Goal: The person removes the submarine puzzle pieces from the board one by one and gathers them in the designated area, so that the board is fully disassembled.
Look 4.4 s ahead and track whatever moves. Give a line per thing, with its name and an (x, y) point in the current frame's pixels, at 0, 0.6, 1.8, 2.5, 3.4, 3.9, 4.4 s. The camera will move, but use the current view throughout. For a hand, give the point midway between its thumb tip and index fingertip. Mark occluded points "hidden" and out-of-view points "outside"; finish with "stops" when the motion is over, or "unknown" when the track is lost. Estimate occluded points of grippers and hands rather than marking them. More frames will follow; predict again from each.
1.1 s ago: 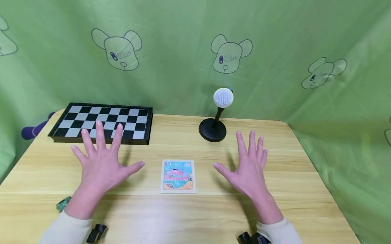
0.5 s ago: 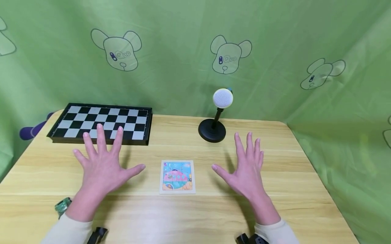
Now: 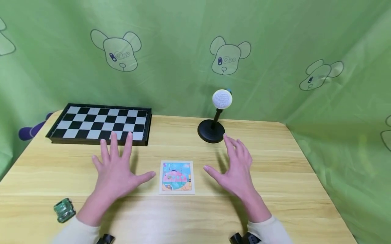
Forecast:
left hand: (152, 152) (172, 164) (178, 174) stops
right hand: (223, 151) (195, 157) (177, 170) stops

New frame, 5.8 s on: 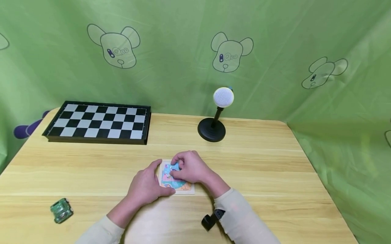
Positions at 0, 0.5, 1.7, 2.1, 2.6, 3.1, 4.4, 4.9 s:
blue puzzle piece with purple spot: (168, 168) (176, 165) (193, 167) (201, 164) (204, 165) hidden hidden hidden
right hand: (181, 168) (190, 164) (206, 167) (213, 165) (216, 164) (197, 166) (181, 170) (187, 166)

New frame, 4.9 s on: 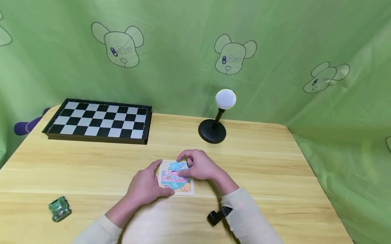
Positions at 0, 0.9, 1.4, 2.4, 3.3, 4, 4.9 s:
blue edge puzzle piece: (177, 167) (186, 165) (205, 164) (217, 166) hidden hidden hidden
right hand: (188, 167) (198, 166) (217, 166) (229, 167) (204, 168) (193, 174) (194, 170)

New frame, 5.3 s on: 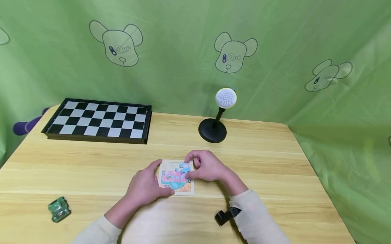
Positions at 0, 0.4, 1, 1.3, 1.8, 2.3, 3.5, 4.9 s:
blue puzzle piece with white spot: (185, 167) (195, 164) (215, 163) (223, 164) (230, 166) stops
right hand: (195, 169) (206, 166) (224, 165) (233, 166) (239, 168) (239, 169) (201, 169) (179, 176)

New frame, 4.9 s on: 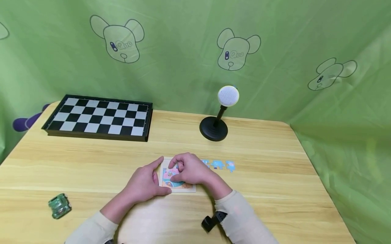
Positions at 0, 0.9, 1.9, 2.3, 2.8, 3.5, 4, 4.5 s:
pale pink puzzle piece: (168, 174) (168, 174) (181, 173) (196, 172) (206, 176) (206, 177) hidden hidden
right hand: (180, 174) (180, 175) (194, 174) (207, 173) (217, 177) (216, 176) (198, 174) (186, 173)

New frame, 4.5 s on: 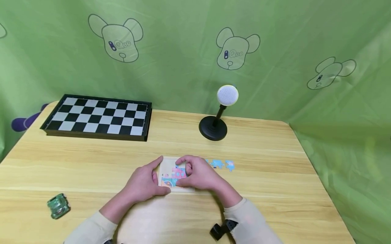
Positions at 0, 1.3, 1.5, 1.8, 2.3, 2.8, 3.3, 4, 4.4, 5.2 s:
pink center puzzle piece: (177, 173) (175, 172) (174, 173) (175, 175) (180, 174) (194, 174) (209, 174) (218, 176) (219, 177) hidden
right hand: (186, 173) (186, 171) (187, 174) (186, 175) (193, 174) (206, 174) (222, 174) (230, 176) (230, 178) (217, 174)

